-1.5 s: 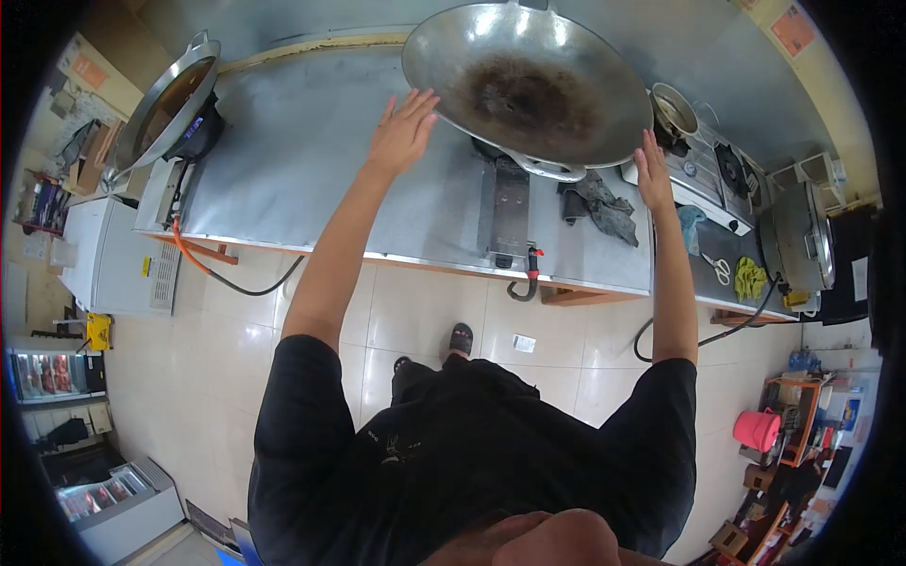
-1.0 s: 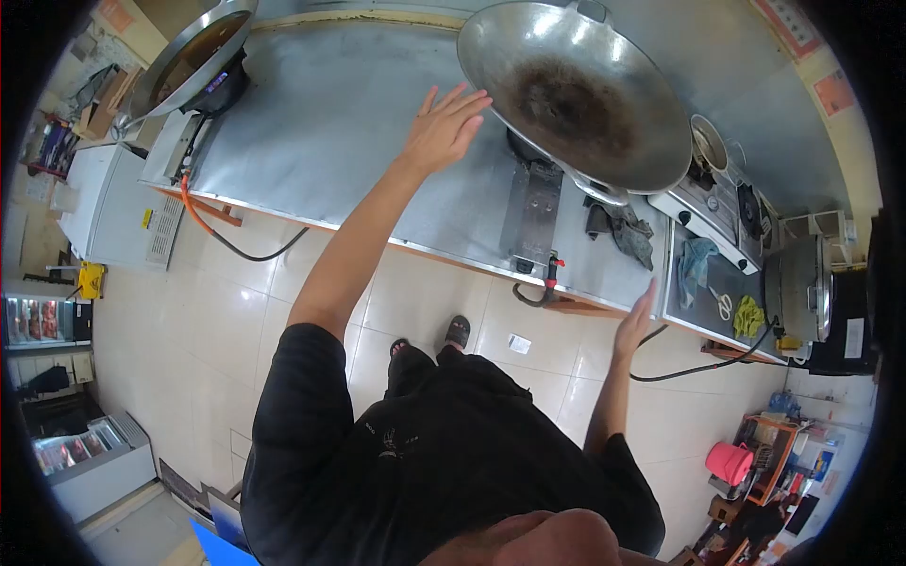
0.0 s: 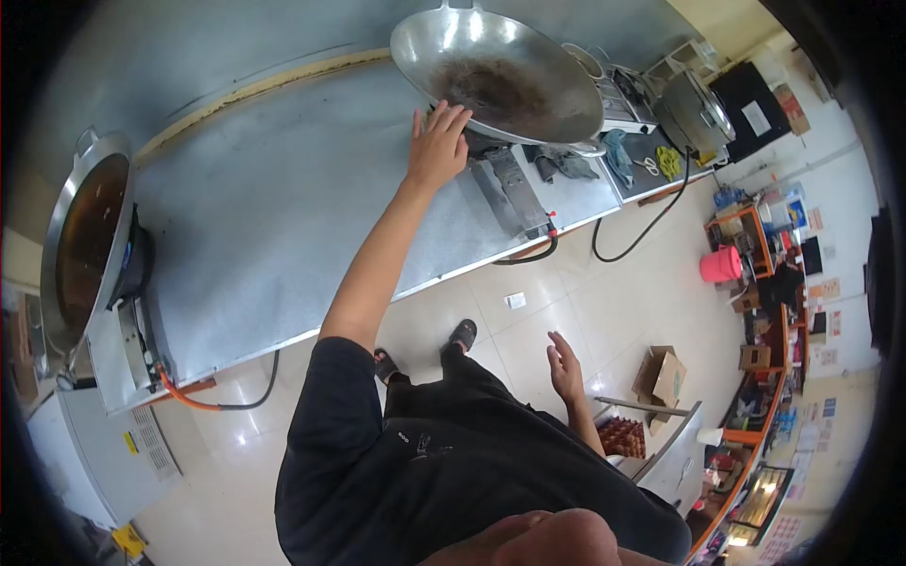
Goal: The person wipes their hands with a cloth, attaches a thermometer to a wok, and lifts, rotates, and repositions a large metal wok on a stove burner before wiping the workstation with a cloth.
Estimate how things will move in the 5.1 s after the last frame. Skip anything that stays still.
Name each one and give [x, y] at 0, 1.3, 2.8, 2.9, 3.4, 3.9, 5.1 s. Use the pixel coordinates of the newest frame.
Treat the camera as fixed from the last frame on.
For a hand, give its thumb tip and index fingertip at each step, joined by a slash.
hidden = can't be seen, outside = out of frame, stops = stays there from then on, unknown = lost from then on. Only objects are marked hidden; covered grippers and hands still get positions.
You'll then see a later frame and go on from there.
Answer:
large empty metal wok: [494, 79] [503, 78] [500, 70] [489, 74] [480, 81] [475, 81] [497, 73]
left hand: [461, 137]/[468, 111] [313, 322]/[300, 299] [294, 337]/[288, 323] [295, 336]/[289, 322] [298, 335]/[292, 321] [297, 335]/[290, 321] [326, 268]/[321, 254]
right hand: [551, 349]/[552, 334] [576, 155]/[567, 139] [538, 150]/[540, 128] [507, 158]/[510, 128] [456, 168]/[470, 135] [456, 170]/[468, 137] [641, 232]/[632, 241]

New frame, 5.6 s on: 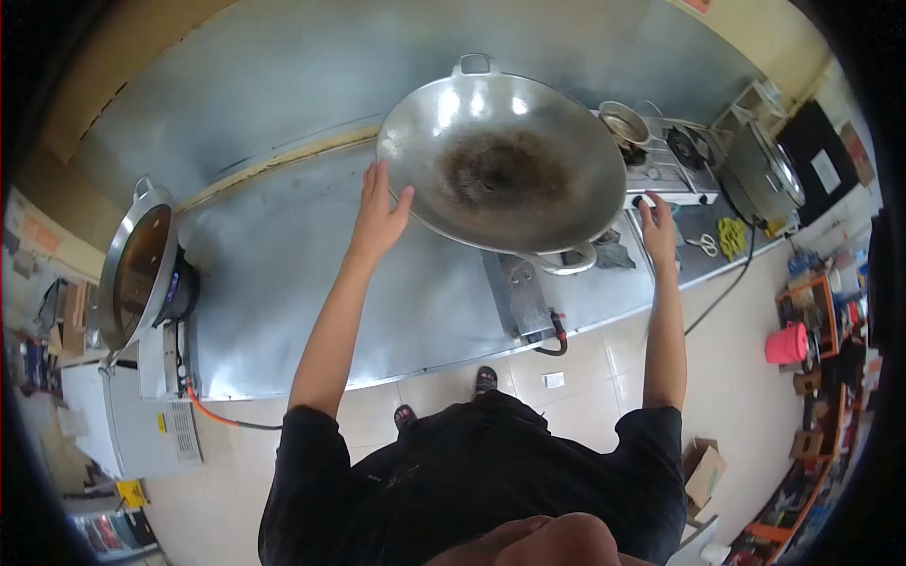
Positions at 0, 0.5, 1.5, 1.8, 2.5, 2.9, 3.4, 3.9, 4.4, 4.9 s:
left hand: [406, 191]/[380, 163] [414, 172]/[376, 159] [377, 256]/[373, 241] [380, 431]/[388, 421] [288, 442]/[294, 439] [303, 428]/[310, 425] [299, 435]/[307, 433] [308, 443]/[315, 441] [300, 437]/[308, 436] [312, 442]/[319, 441]
right hand: [643, 202]/[647, 194] [612, 162]/[623, 151] [653, 158]/[650, 159] [709, 125]/[713, 128] [541, 84]/[541, 97] [476, 203]/[476, 216] [495, 235]/[491, 258] [491, 241]/[489, 272] [507, 264]/[519, 262] [549, 272]/[542, 254]

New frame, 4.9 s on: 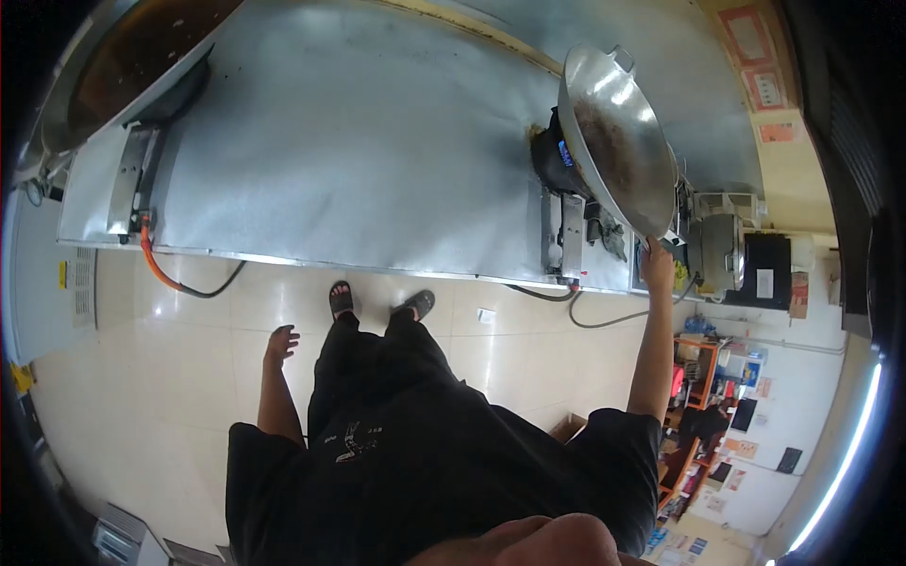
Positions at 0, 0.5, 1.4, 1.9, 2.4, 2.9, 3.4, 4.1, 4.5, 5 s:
large empty metal wok: [614, 141] [615, 145] [616, 136] [614, 141] [602, 138] [610, 139] [645, 161] [690, 211] [658, 201] [670, 212]
left hand: [290, 327]/[292, 325] [288, 331]/[292, 330] [299, 323]/[303, 322] [292, 339]/[297, 336] [289, 335]/[294, 333] [316, 325]/[319, 315] [420, 263]/[422, 255] [611, 204]/[633, 184] [592, 195]/[614, 175] [627, 238]/[648, 223]
right hand: [649, 252]/[648, 238] [644, 245]/[646, 238] [628, 234]/[632, 226] [632, 235]/[636, 231] [611, 229]/[622, 207] [631, 246]/[642, 226] [638, 242]/[645, 249] [668, 263]/[673, 255] [661, 229]/[663, 222] [664, 263]/[664, 252]

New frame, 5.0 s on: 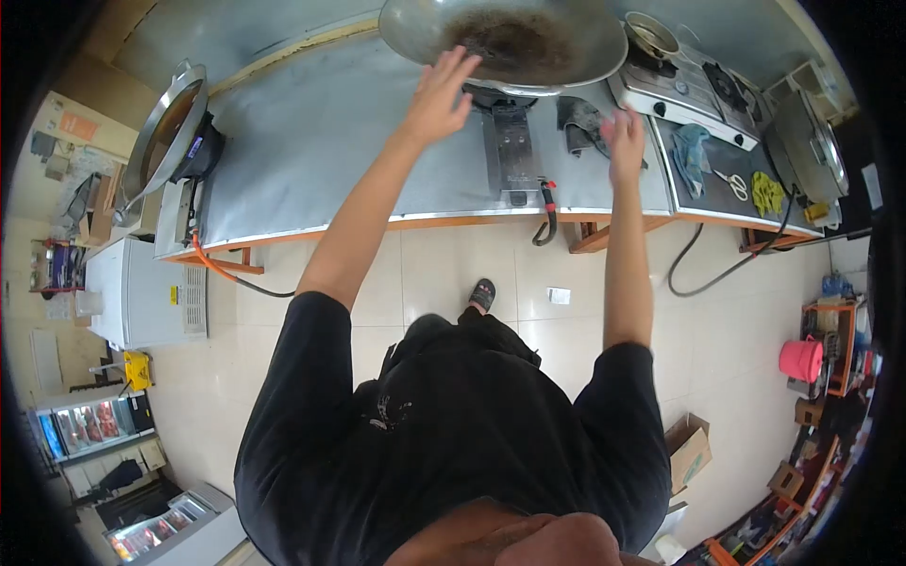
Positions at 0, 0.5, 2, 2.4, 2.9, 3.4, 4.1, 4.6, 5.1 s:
large empty metal wok: [504, 31] [504, 31] [494, 54] [493, 58] [494, 58] [494, 62] [492, 67] [484, 88] [496, 75]
left hand: [468, 95]/[475, 61] [448, 261]/[448, 244] [474, 341]/[474, 336] [471, 334]/[471, 328] [461, 339]/[463, 334] [464, 343]/[464, 338] [467, 347]/[468, 343] [463, 340]/[463, 336] [464, 347]/[463, 344]
right hand: [619, 115]/[620, 104] [562, 435]/[558, 431] [526, 94]/[522, 78] [534, 92]/[527, 85] [545, 89]/[529, 73] [556, 107]/[535, 82] [553, 104]/[525, 86] [583, 83]/[566, 49] [536, 127]/[513, 94]

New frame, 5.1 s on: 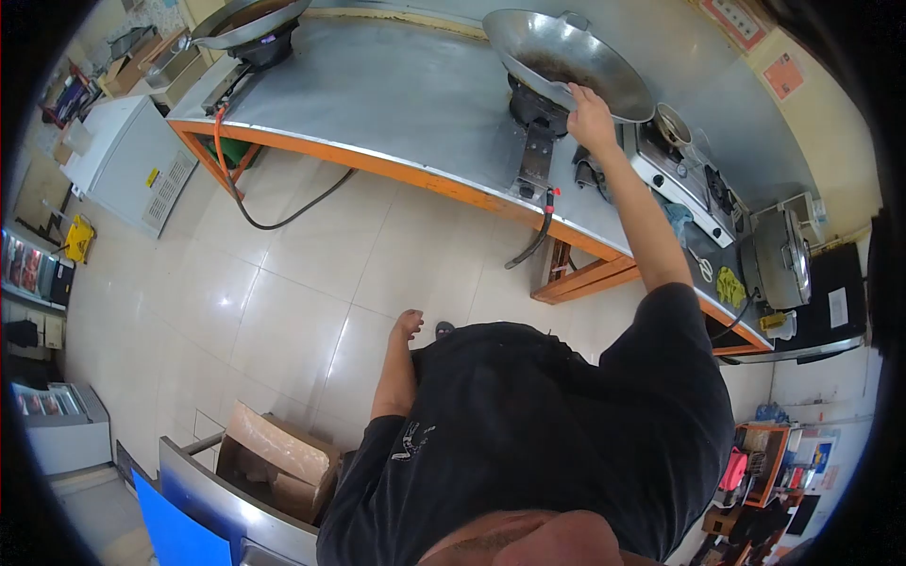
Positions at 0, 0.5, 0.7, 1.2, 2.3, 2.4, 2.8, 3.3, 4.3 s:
left hand: [423, 312]/[421, 313] [426, 317]/[424, 317] [422, 320]/[420, 321] [394, 347]/[396, 348] [438, 26]/[439, 25] [455, 5]/[456, 3] outside/[489, 3] outside outside
right hand: [579, 111]/[574, 84] [579, 107]/[575, 85] [564, 89]/[572, 80] [561, 80]/[575, 94] [670, 113]/[669, 111] [674, 116]/[672, 113] [678, 104]/[671, 103] [666, 93]/[661, 94] [661, 85]/[663, 93]

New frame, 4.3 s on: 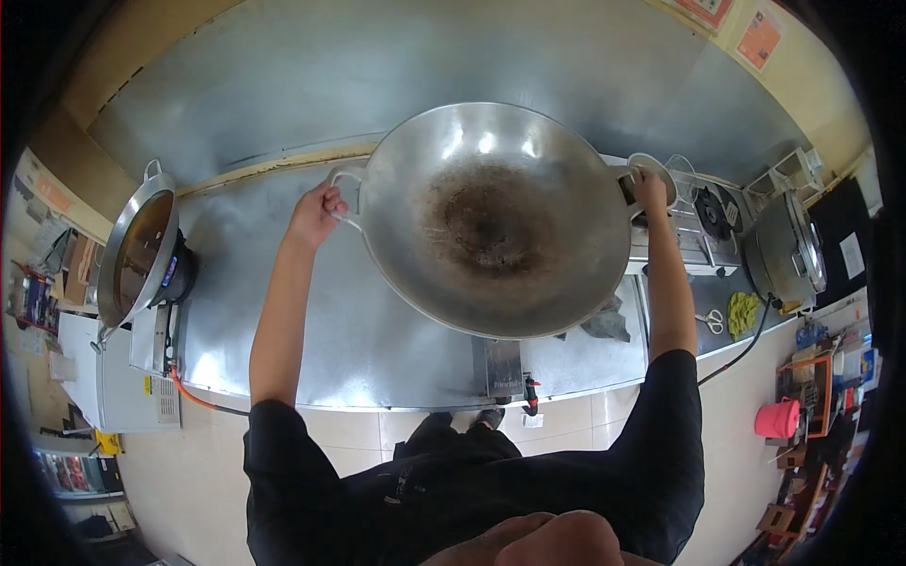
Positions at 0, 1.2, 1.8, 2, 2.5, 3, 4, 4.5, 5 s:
large empty metal wok: [494, 219] [512, 251] [512, 284] [497, 293] [441, 336] [460, 359] [466, 356] [467, 344] [466, 352]
left hand: [325, 182]/[335, 181] [545, 367]/[555, 350] [467, 446]/[463, 420] [455, 465]/[453, 441] [369, 554]/[369, 544] outside/[439, 565] [456, 563]/[458, 557] [451, 555]/[453, 549] [459, 564]/[462, 559]
right hand: [634, 167]/[639, 171] [617, 344]/[622, 325] [539, 378]/[545, 366] [528, 370]/[542, 366] [508, 379]/[524, 362] [522, 385]/[542, 371] [511, 378]/[534, 358] [497, 361]/[525, 343] [506, 371]/[532, 354]

